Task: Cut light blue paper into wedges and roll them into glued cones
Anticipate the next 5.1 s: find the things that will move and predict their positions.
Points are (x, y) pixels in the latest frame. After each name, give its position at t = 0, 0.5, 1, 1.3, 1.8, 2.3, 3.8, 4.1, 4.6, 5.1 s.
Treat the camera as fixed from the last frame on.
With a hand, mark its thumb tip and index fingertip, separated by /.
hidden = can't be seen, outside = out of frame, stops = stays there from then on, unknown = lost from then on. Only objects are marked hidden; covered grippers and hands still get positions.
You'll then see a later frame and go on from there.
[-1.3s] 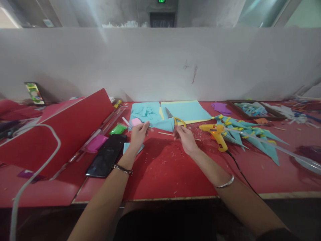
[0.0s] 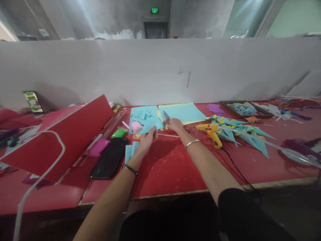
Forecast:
folded light blue paper wedge: (151, 125) (140, 121) (127, 126) (129, 128) (144, 126) (144, 126) hidden (136, 115) (131, 120) (149, 150)
red and yellow scissors: (168, 120) (173, 126) (183, 146) (181, 150) (184, 152) (185, 154) (181, 143) (177, 134) (176, 133) (179, 137)
left hand: (155, 126)/(156, 137) (145, 121)/(146, 128) (138, 119)/(141, 126) (135, 120)/(146, 133) (150, 120)/(157, 139) (149, 121)/(158, 139) unknown
right hand: (166, 121)/(168, 120) (168, 130)/(173, 132) (177, 161)/(181, 152) (176, 168)/(185, 158) (180, 166)/(187, 161) (181, 164)/(189, 163) (176, 148)/(185, 152) (173, 137)/(182, 140) (175, 140)/(180, 142) (181, 141)/(186, 141)

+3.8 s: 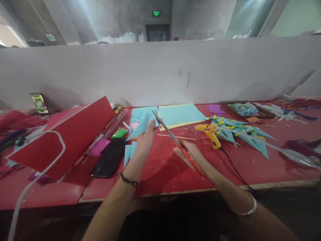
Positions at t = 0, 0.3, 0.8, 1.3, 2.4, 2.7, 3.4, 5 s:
folded light blue paper wedge: hidden (136, 116) (130, 121) (147, 150) (159, 152) (161, 151) (158, 141) (162, 158)
red and yellow scissors: (177, 143) (175, 134) (174, 134) (178, 138) (180, 136) stops
right hand: (173, 148)/(182, 152) (171, 137)/(180, 141) (173, 140)/(178, 142) (179, 142)/(184, 142) (164, 141)/(164, 142) (166, 141)/(166, 141) (162, 147)/(157, 146) (160, 169)/(152, 160)

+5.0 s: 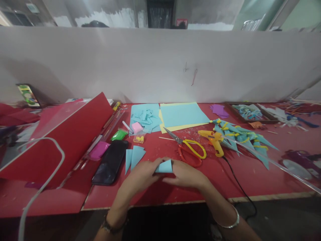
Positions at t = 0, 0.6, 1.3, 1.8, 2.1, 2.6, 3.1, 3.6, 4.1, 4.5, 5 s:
folded light blue paper wedge: (165, 167) (166, 166) (164, 167) (165, 168) (167, 169) (145, 153) (143, 152) (141, 151) (138, 152) (137, 153) (143, 155)
left hand: (160, 173)/(166, 160) (150, 167)/(154, 165) (151, 173)/(147, 178) (154, 176)/(147, 182) (154, 177)/(147, 183) (134, 168)/(131, 174) (135, 166)/(132, 175) (135, 166)/(132, 175) (135, 164)/(130, 175) (135, 165)/(131, 175) (133, 170)/(128, 179)
right hand: (164, 180)/(156, 170) (163, 173)/(159, 165) (166, 165)/(176, 175) (167, 165)/(172, 177) (173, 164)/(178, 176) (220, 150)/(220, 147) (224, 144)/(224, 139) (230, 143)/(232, 137) (215, 146)/(216, 148) (222, 152)/(229, 150) (189, 151)/(188, 147)

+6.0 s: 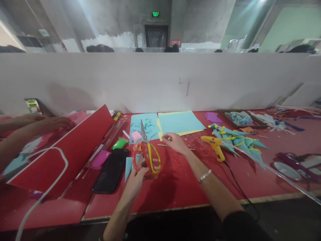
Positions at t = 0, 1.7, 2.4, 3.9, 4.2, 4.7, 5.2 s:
red and yellow scissors: (146, 145) hidden (177, 133) stops
single light blue paper sheet: (181, 123) (171, 134) (170, 139) (167, 139) (167, 140) (168, 140) (165, 143)
stack of light blue paper sheets: hidden (172, 135) (171, 145) (171, 151) (171, 150) (170, 151) (157, 160)
right hand: (163, 142)/(161, 141) (173, 150)/(167, 147) (159, 170)/(162, 157) (170, 163)/(166, 161) (171, 166)/(165, 161) (170, 168)/(165, 162) (161, 163)/(159, 165)

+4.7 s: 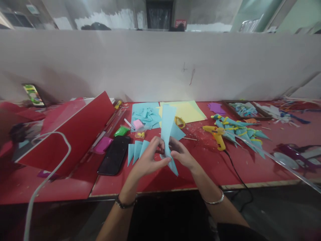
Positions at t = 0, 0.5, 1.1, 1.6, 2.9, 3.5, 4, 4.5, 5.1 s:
single light blue paper sheet: (169, 127) (167, 130) (193, 80) (177, 113) (177, 116) stops
stack of light blue paper sheets: (172, 138) (158, 146) (140, 148) (142, 145) (168, 153) (174, 158) (173, 154) stops
left hand: (171, 157)/(165, 151) (154, 153)/(156, 152) (123, 158)/(121, 154) (129, 149)/(127, 140) (159, 156)/(162, 156) (160, 165)/(160, 156) (162, 166)/(158, 153) (164, 168)/(162, 154) (163, 169)/(162, 155)
right hand: (171, 153)/(166, 148) (162, 149)/(160, 151) (213, 84)/(208, 76) (173, 123)/(170, 119) (192, 161)/(185, 145) (197, 171)/(182, 157) (188, 173)/(180, 156) (186, 172)/(180, 155) (181, 149)/(182, 139)

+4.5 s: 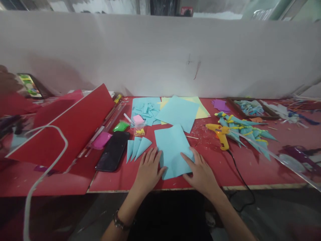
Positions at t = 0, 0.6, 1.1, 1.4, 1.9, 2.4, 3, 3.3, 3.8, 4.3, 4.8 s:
stack of light blue paper sheets: (174, 151) (175, 150) (176, 132) (174, 136) (172, 138) (173, 138) (166, 168) (159, 170) (161, 171) (160, 171) (168, 158)
left hand: (164, 166)/(162, 152) (162, 167)/(162, 152) (163, 146)/(161, 135) (164, 144)/(165, 144) (165, 148)/(164, 146) (165, 147)/(166, 146) (155, 167)/(141, 172) (154, 166)/(141, 170) (157, 165)/(143, 168) (161, 154)/(150, 162) (158, 145)/(152, 156)
right hand: (186, 171)/(181, 154) (182, 147)/(183, 137) (187, 143)/(188, 134) (183, 145)/(183, 138) (181, 147)/(179, 142) (181, 148)/(179, 143) (196, 143)/(191, 142) (188, 142)/(187, 146) (183, 144)/(186, 147) (182, 145)/(183, 144) (184, 146)/(184, 136)

